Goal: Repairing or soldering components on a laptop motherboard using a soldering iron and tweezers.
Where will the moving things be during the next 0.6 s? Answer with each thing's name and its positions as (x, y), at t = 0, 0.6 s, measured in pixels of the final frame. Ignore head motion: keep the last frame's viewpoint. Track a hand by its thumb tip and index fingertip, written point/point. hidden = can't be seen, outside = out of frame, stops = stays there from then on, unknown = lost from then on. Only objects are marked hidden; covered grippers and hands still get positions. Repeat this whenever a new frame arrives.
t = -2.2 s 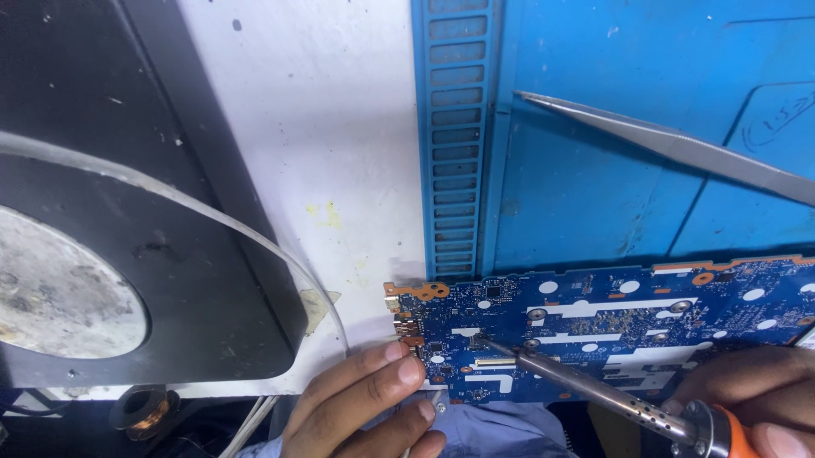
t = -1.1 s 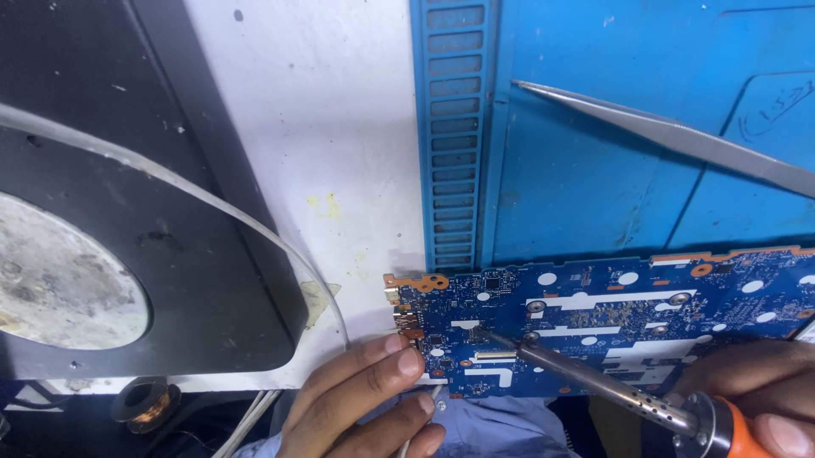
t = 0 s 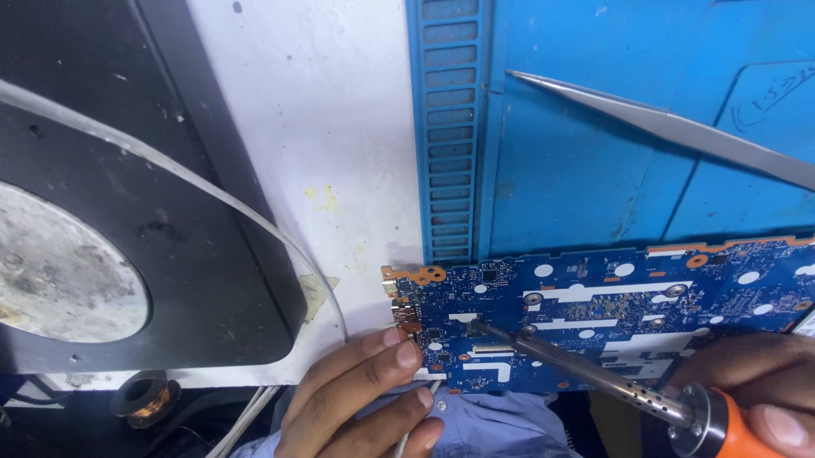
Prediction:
right hand: (758, 396)/(714, 418) (776, 392)/(731, 396)

